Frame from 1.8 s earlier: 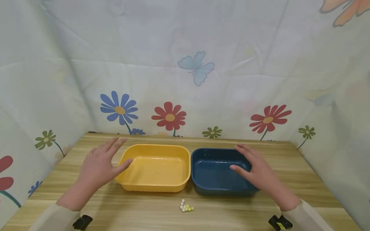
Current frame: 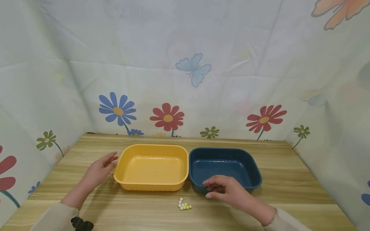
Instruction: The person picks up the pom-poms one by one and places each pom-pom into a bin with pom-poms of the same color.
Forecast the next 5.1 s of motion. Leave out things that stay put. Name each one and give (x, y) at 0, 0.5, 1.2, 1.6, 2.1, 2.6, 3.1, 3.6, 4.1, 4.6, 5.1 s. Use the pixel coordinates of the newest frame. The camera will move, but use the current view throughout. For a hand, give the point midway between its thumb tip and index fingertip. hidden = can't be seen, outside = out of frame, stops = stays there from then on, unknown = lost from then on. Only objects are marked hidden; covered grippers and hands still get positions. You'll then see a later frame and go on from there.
small yellow pom-pom: (190, 207) (190, 207) (190, 207) (190, 207) (190, 206) (191, 203) (193, 200) (195, 185) (201, 166) (206, 156) (205, 155)
right hand: (200, 188) (193, 198) (187, 205) (186, 205) (186, 205) (187, 202) (189, 199) (191, 184) (198, 166) (203, 156) (202, 154)

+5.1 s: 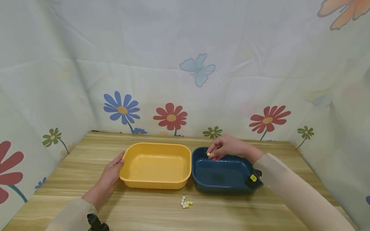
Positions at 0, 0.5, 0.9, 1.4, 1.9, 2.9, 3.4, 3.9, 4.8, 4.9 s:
small yellow pom-pom: (208, 154) (205, 155) (203, 156) (202, 164) (203, 167) stops
right hand: (205, 154) (202, 154) (200, 156) (199, 162) (200, 165) (201, 168) (202, 163) (204, 154) (200, 182) (199, 186)

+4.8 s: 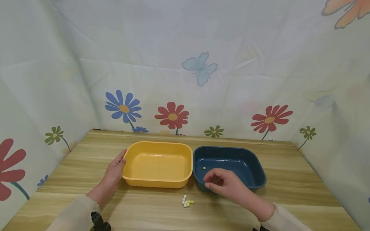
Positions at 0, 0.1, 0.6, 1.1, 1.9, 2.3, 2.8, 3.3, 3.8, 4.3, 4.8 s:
small yellow pom-pom: (193, 202) (193, 202) (193, 202) (193, 202) (193, 203) (193, 204) (193, 203) (193, 199) (196, 187) (198, 179) (202, 163)
right hand: (201, 181) (199, 185) (194, 198) (190, 202) (190, 201) (190, 202) (190, 202) (191, 198) (193, 187) (195, 179) (199, 164)

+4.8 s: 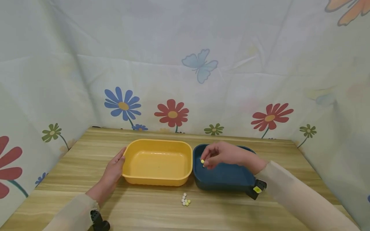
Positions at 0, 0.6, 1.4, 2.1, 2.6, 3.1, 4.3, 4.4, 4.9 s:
small yellow pom-pom: (202, 161) (207, 153) (214, 154) (216, 163) (217, 166) stops
right hand: (200, 162) (204, 153) (211, 153) (213, 162) (214, 166) (214, 166) (214, 155) (213, 155) (206, 169)

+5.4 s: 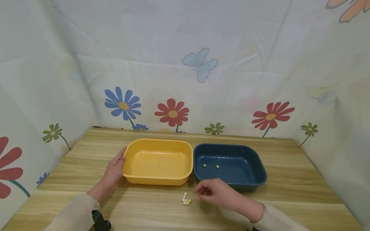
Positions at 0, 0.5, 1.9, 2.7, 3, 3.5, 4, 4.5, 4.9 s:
small yellow pom-pom: (188, 203) (188, 203) (186, 204) (188, 202) (188, 201) (196, 186) (204, 164) (213, 154) (220, 152)
small white pom-pom: (184, 203) (184, 203) (184, 204) (185, 215) stops
right hand: (192, 193) (187, 202) (183, 203) (185, 203) (185, 201) (193, 186) (201, 165) (209, 154) (216, 153)

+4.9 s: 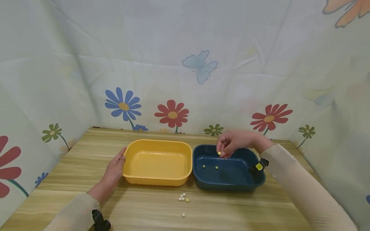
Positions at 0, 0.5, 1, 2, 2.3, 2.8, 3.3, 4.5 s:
small yellow pom-pom: (219, 153) (221, 154) (225, 158) (228, 167) stops
right hand: (215, 153) (218, 154) (221, 159) (224, 166) (224, 166) (224, 167) (225, 163) (207, 171)

